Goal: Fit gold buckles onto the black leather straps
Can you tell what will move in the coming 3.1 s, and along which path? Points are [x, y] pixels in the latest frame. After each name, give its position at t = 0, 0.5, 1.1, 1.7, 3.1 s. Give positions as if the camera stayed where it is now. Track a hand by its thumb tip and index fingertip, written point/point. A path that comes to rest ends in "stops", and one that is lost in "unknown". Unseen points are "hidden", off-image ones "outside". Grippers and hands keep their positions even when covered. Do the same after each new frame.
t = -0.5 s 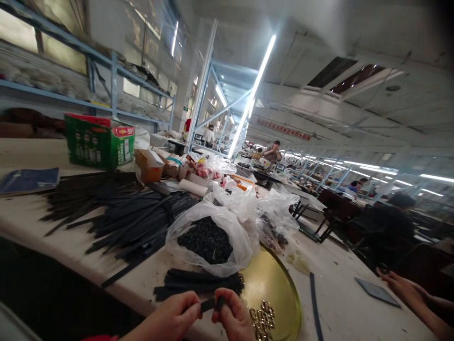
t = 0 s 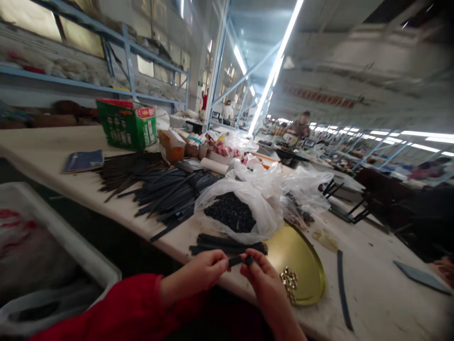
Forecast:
black leather strap: [234, 260] [235, 263] [231, 262] [227, 278] [228, 286]
small black keeper loop: [248, 260] [245, 266] [240, 266] [233, 277] [233, 284]
left hand: [228, 263]/[226, 274] [230, 263]/[228, 275] [227, 262]/[225, 274] [225, 278]/[222, 282] [226, 286]/[222, 292]
right hand: [247, 261]/[246, 253] [246, 266]/[246, 258] [242, 264]/[241, 257] [236, 281]/[234, 271] [236, 283]/[234, 278]

